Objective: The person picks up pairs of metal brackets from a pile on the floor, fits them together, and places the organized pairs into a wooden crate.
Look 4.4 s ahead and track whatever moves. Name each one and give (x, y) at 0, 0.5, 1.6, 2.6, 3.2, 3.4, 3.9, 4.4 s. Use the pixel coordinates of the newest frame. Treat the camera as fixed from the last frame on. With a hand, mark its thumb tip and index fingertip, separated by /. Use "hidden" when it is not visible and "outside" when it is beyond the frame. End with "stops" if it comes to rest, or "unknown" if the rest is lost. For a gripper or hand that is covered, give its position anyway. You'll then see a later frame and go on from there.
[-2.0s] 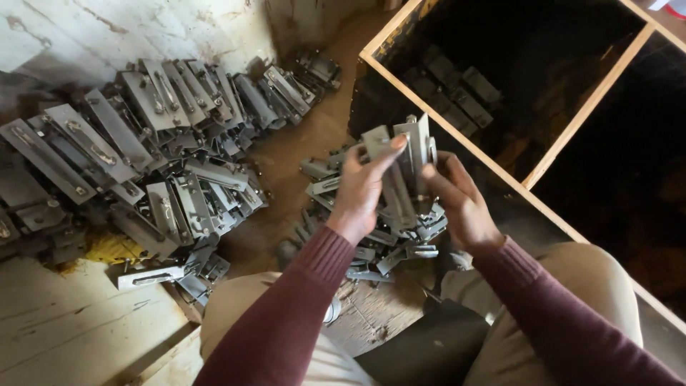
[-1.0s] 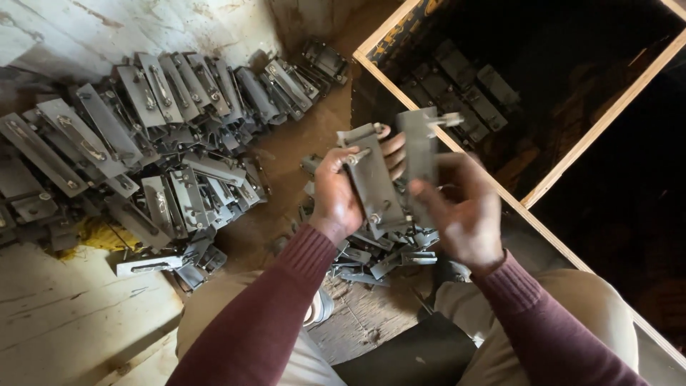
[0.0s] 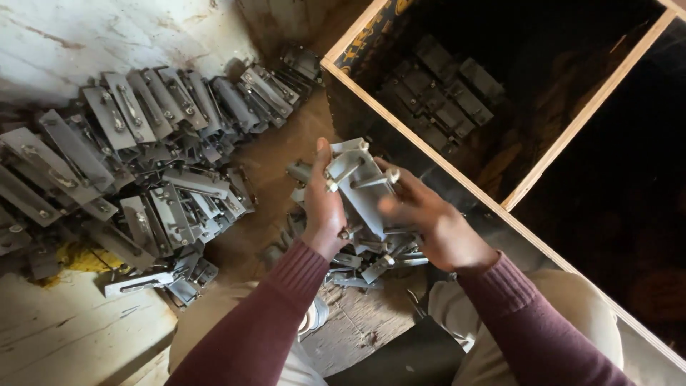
grey metal angle bracket with bolts: (347, 177) (342, 169) (490, 126) hidden hidden hidden hidden hidden
grey metal angle bracket with bolts: (370, 193) (426, 161) (505, 127) hidden hidden hidden hidden hidden
left hand: (329, 144)/(349, 142) (308, 139)/(306, 132) (353, 86)/(300, 71) (358, 97)/(328, 47) (359, 98)/(330, 47) (361, 99)/(333, 47) (369, 87)/(334, 46) (328, 127)/(298, 114)
right hand: (380, 202)/(369, 165) (407, 170)/(401, 176) (500, 125)/(496, 108) (405, 181)/(406, 180) (409, 178)/(411, 177) (406, 177)/(410, 171) (378, 104)/(394, 109) (367, 177)/(371, 169)

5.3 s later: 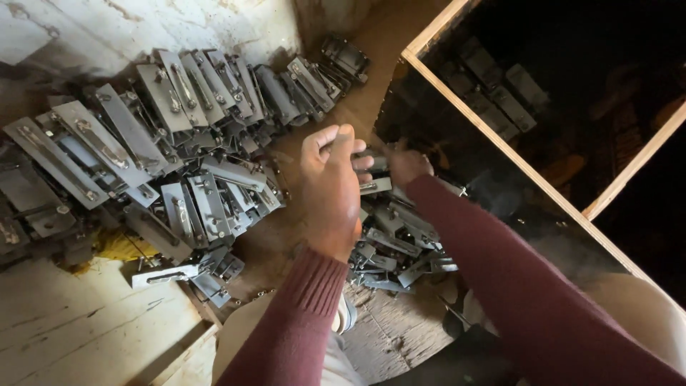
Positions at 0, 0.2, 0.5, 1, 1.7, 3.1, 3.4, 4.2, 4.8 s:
grey metal angle bracket with bolts: hidden hidden (410, 207) (432, 196) (407, 164) (414, 173) (426, 177) (408, 172) (406, 172)
grey metal angle bracket with bolts: hidden (390, 168) (417, 178) (456, 152) (452, 151) (462, 163) (455, 162) (455, 161) (431, 172)
left hand: (345, 126)/(339, 131) (342, 128)/(337, 134) (361, 158)/(349, 173) (420, 181)/(406, 184) (423, 183)/(405, 147) (416, 159)/(410, 150) (435, 163)/(419, 158) (412, 154)/(410, 149) (419, 159)/(399, 173)
right hand: (392, 167)/(386, 145) (410, 176)/(403, 149) (437, 193)/(434, 165) (451, 188)/(454, 175) (467, 171)/(468, 144) (476, 172)/(480, 150) (465, 174)/(471, 153) (466, 172)/(467, 156) (420, 206)/(432, 155)

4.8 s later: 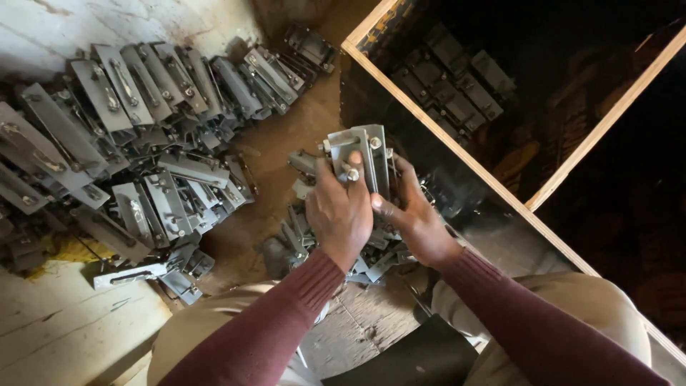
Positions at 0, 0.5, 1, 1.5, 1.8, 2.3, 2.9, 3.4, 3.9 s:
grey metal angle bracket with bolts: (352, 166) (413, 135) (470, 95) hidden hidden hidden hidden hidden hidden
grey metal angle bracket with bolts: (376, 166) (432, 130) (482, 82) hidden hidden hidden hidden hidden hidden
left hand: (362, 153)/(348, 167) (409, 165)/(379, 119) (425, 136)/(381, 105) (432, 138)/(379, 109) (433, 142)/(378, 112) (433, 135)/(381, 105) (417, 144)/(397, 107) (323, 101)/(322, 83) (276, 94)/(281, 81)
right hand: (362, 201)/(378, 149) (409, 157)/(432, 112) (477, 102)/(484, 70) (440, 152)/(444, 149) (441, 160)/(441, 156) (443, 164)/(444, 163) (401, 91)/(406, 77) (365, 192)/(368, 179) (334, 202)/(331, 187)

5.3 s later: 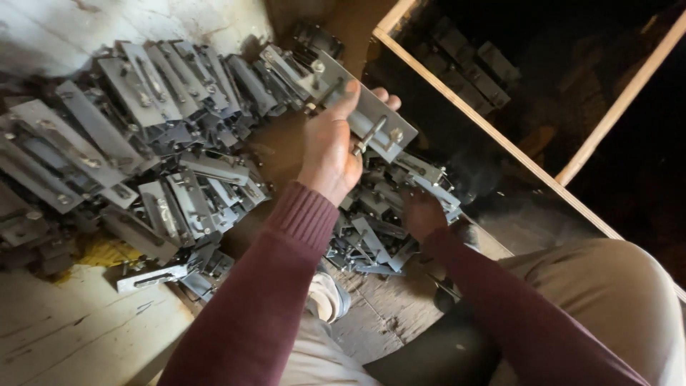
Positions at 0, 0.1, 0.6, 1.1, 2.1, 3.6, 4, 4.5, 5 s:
grey metal angle bracket with bolts: (362, 107) (359, 108) (354, 123) (375, 129) (523, 50) hidden hidden hidden hidden
grey metal angle bracket with bolts: hidden hidden (423, 118) (396, 126) (539, 46) hidden hidden hidden hidden
left hand: (352, 80)/(359, 86) (354, 80)/(358, 87) (357, 88)/(347, 91) (413, 105)/(357, 107) (417, 54)/(349, 53) (419, 54)/(354, 45) (425, 40)/(366, 46) (386, 94)/(374, 99) (338, 113)/(345, 120)
right hand: (405, 210)/(406, 193) (403, 210)/(404, 192) (424, 147)/(433, 126) (398, 161)/(405, 108) (506, 59)/(536, 36) (398, 126)/(397, 110) (410, 62)/(414, 60) (417, 197)/(420, 178) (414, 193)/(419, 163)

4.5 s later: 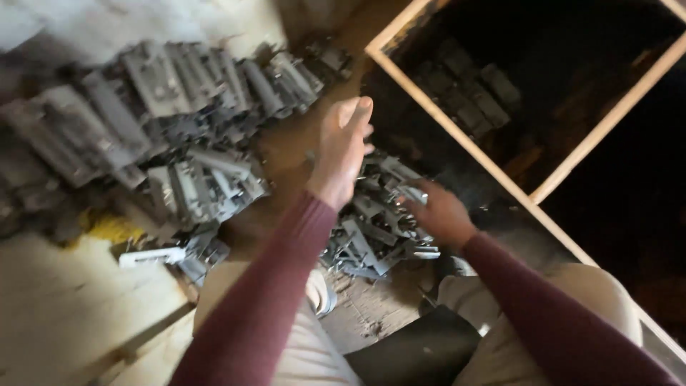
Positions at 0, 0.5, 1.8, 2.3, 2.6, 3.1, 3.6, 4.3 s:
grey metal angle bracket with bolts: hidden hidden (401, 187) (436, 136) (435, 130) (449, 131) (454, 135) (412, 147)
grey metal angle bracket with bolts: hidden hidden hidden (400, 167) (410, 164) (373, 155) (358, 164) (393, 149)
left hand: (370, 98)/(364, 103) (328, 112)/(336, 120) (337, 113)/(339, 123) (392, 146)/(385, 136) (426, 196)/(417, 158) (380, 118)/(390, 133) (368, 127)/(361, 146) (403, 138)/(399, 142)
right hand: (402, 201)/(408, 183) (406, 199)/(414, 170) (417, 208)/(416, 185) (423, 167)/(440, 125) (422, 152)/(435, 127) (455, 111)/(445, 120) (452, 112)/(449, 119) (427, 126)/(409, 128)

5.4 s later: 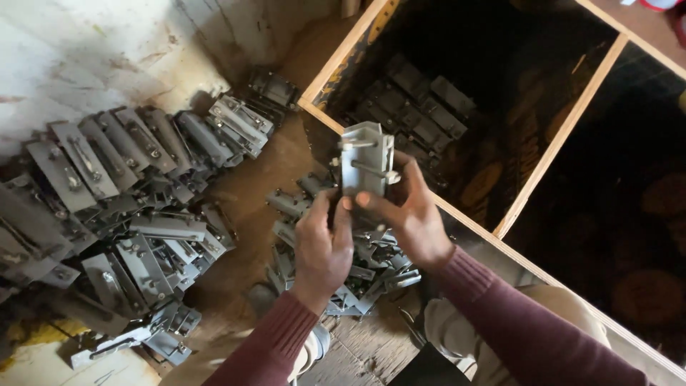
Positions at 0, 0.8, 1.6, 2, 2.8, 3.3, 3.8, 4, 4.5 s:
grey metal angle bracket with bolts: (378, 174) (360, 194) (359, 193) (406, 154) (452, 122) hidden hidden hidden hidden
grey metal angle bracket with bolts: (361, 174) (340, 195) (341, 199) (393, 158) (445, 131) hidden hidden hidden hidden
left hand: (357, 205)/(361, 204) (361, 200)/(353, 212) (347, 215)/(331, 199) (333, 203)/(337, 218) (372, 215)/(376, 240) (370, 221)/(377, 243) (379, 224)/(380, 242) (377, 223)/(373, 237) (292, 171)/(302, 181)
right hand: (367, 198)/(388, 150) (357, 197)/(370, 151) (334, 213)/(359, 150) (386, 162)/(401, 123) (446, 128)/(450, 113) (438, 156)/(440, 151) (436, 153)/(434, 147) (431, 159)/(434, 149) (358, 108)/(361, 95)

